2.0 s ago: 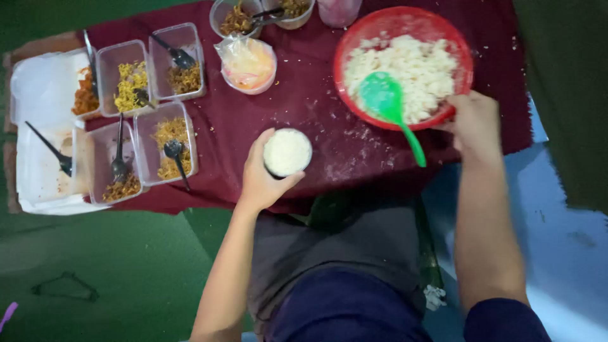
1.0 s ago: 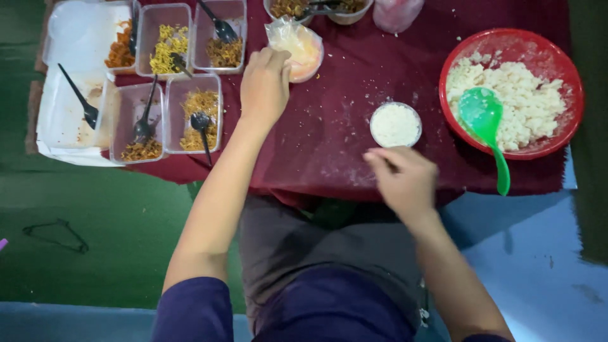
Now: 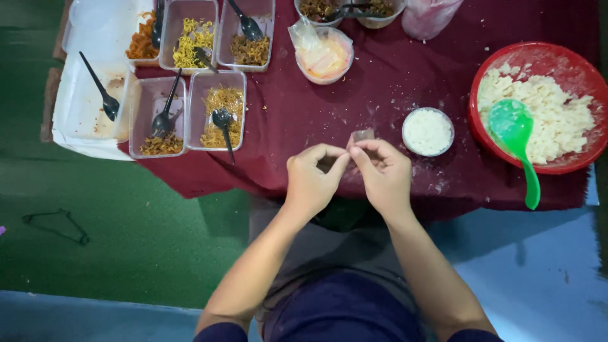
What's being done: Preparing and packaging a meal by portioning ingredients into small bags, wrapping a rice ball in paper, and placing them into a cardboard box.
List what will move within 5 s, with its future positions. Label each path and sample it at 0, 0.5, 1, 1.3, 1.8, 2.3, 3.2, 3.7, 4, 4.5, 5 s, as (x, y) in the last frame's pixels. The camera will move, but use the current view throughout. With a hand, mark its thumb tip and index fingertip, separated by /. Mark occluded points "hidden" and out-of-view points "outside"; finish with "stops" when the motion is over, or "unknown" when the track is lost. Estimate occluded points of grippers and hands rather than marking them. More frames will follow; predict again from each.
round cup of brown topping: (376, 10) (376, 10) (376, 10) (376, 10) (376, 10) outside (353, 137) (349, 141) stops
black plastic spork: (357, 7) (357, 7) (357, 7) (357, 7) (357, 7) (357, 7) (357, 7) (372, 157) (369, 145) (370, 150) (382, 143)
small clear zip bag: (359, 144) (359, 163) (347, 181) (327, 177) (317, 145) (323, 99) (300, 148) (303, 127) (317, 120) (324, 124) (305, 124)
left hand: (349, 156)/(348, 155) (351, 176)/(353, 170) (336, 192)/(340, 190) (329, 179)/(331, 179) (315, 150)/(321, 149) (316, 104)/(319, 111) (297, 154)/(297, 153) (305, 133)/(306, 130) (318, 129)/(320, 124) (318, 136)/(321, 131) (304, 131)/(305, 130)
right hand: (352, 150)/(353, 145) (357, 170)/(356, 164) (356, 180)/(352, 171) (341, 181)/(338, 173) (390, 50)/(390, 48) (381, 19)/(377, 22) (375, 128)/(373, 135) (375, 162)/(379, 155) (383, 145)/(379, 136) (388, 160)/(381, 154) (407, 150)/(397, 149)

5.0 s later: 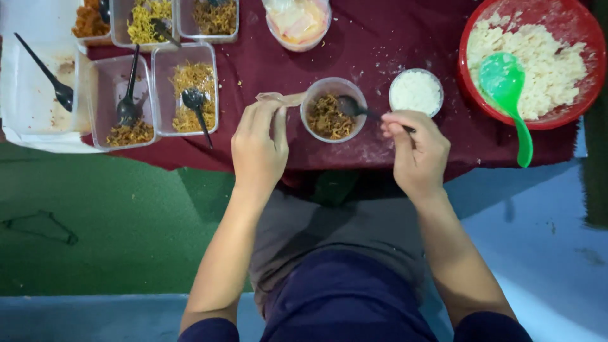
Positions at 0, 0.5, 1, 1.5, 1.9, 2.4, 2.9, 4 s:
black plastic spork: (368, 113) (362, 119) (356, 122) (379, 111) (417, 91) (376, 101) (371, 109) (356, 122)
small clear zip bag: (282, 99) (295, 100) (304, 102) (291, 95) (324, 115) (330, 110) (331, 123) (312, 114)
left hand: (281, 107)/(283, 106) (287, 110)/(287, 110) (299, 116)/(300, 113) (294, 100)/(291, 99) (319, 110)/(316, 114) (332, 118)/(327, 118) (326, 121)/(329, 117) (308, 122)/(307, 120)
right hand: (395, 119)/(383, 118) (384, 109)/(373, 117) (379, 110)/(367, 112) (411, 102)/(400, 105) (469, 83)/(448, 86) (402, 103)/(391, 104) (387, 104)/(381, 105) (370, 124)/(364, 124)

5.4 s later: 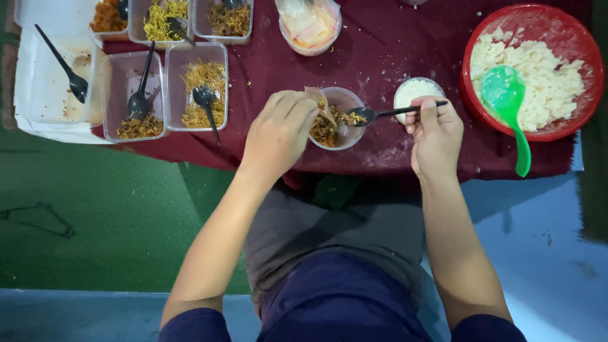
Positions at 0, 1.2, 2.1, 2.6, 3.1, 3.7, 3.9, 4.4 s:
black plastic spork: (394, 111) (397, 95) (366, 124) (369, 128) (372, 129) (402, 103) (378, 108) (372, 108)
small clear zip bag: (320, 105) (323, 116) (323, 117) (320, 116) (321, 118) (334, 121) stops
left hand: (316, 109)/(315, 107) (317, 121)/(313, 118) (318, 123)/(317, 120) (315, 121)/(313, 120) (320, 122)/(316, 119) (329, 121)/(327, 119) (331, 124)/(330, 119) (337, 127)/(332, 120)
right hand: (427, 99)/(414, 104) (425, 86)/(414, 89) (388, 115)/(376, 120) (392, 118)/(383, 125) (397, 118)/(385, 119) (441, 93)/(424, 98) (394, 106)/(386, 104) (387, 109)/(382, 108)

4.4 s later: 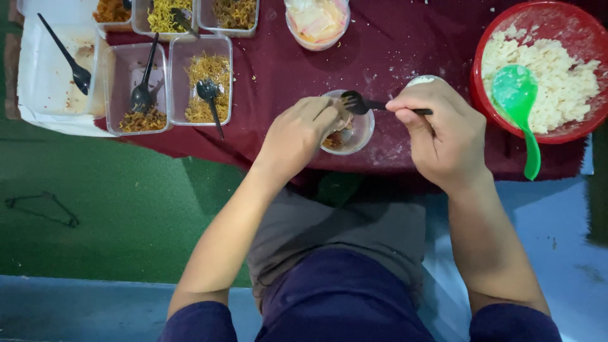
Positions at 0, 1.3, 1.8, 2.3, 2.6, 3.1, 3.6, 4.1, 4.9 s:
round cup of brown topping: (346, 123) (346, 123) (346, 123) (346, 123) (346, 123) (346, 123) (339, 122) (391, 12) outside
black plastic spork: (380, 105) (371, 116) stops
small clear zip bag: (340, 118) (333, 120) (350, 179) (343, 181) (346, 183) (345, 187) (301, 157) (283, 139) (299, 112)
left hand: (342, 123)/(337, 116) (341, 111)/(337, 112) (348, 174)/(350, 170) (349, 182)/(347, 170) (345, 178)/(345, 174) (345, 184)/(346, 183) (290, 147)/(289, 141) (267, 130)/(270, 125) (300, 117)/(291, 97)
right hand: (395, 107)/(389, 106) (392, 123)/(418, 108) (353, 171)/(353, 167) (356, 173)/(355, 176) (349, 180)/(351, 175) (347, 182)/(348, 187) (362, 135)/(363, 123) (428, 27)/(412, 28) (376, 70)/(383, 40)

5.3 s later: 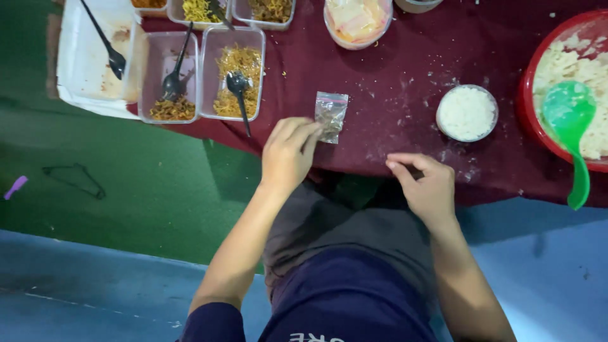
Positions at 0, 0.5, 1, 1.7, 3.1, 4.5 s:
small clear zip bag: hidden outside outside outside (337, 143) (436, 183)
small clear zip bag: hidden hidden hidden outside outside (412, 34)
left hand: (321, 130)/(318, 125) (335, 82)/(331, 82) (348, 28)/(343, 26) (350, 3)/(347, 3) (331, 151)/(333, 146) (392, 79)/(397, 48)
right hand: (391, 163)/(390, 155) (391, 170)/(395, 166) (416, 177)/(411, 173) (403, 181)/(400, 176) (390, 39)/(414, 5) (432, 185)/(439, 189)

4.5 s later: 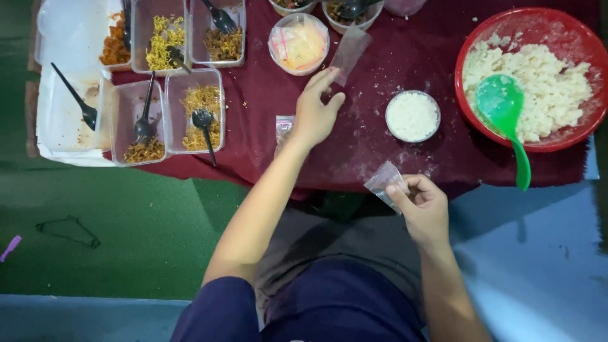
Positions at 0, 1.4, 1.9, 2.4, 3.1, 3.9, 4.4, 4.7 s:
small clear zip bag: (284, 134) (284, 134) (284, 134) (284, 134) (284, 134) (284, 134) (296, 132) (287, 104)
small clear zip bag: (388, 185) (334, 189) (297, 174) (281, 127) (265, 133) (361, 223) (359, 212) (359, 201)
clear tub of yellow noodles: (161, 36) (161, 36) (161, 36) (156, 37) (140, 21) (323, 183) (339, 170) (341, 160)
left hand: (340, 96)/(339, 69) (162, 162)/(174, 170) (146, 117)/(151, 122) (160, 73)/(164, 75) (156, 61)/(158, 62) (287, 207)/(290, 203) (285, 164)/(302, 129) (288, 127)/(295, 107)
right hand: (391, 187)/(398, 190) (344, 186)/(347, 178) (313, 173)/(320, 171) (294, 129)/(301, 115) (283, 132)/(283, 125) (369, 199)/(359, 215) (359, 188)/(344, 203) (362, 180)/(346, 193)

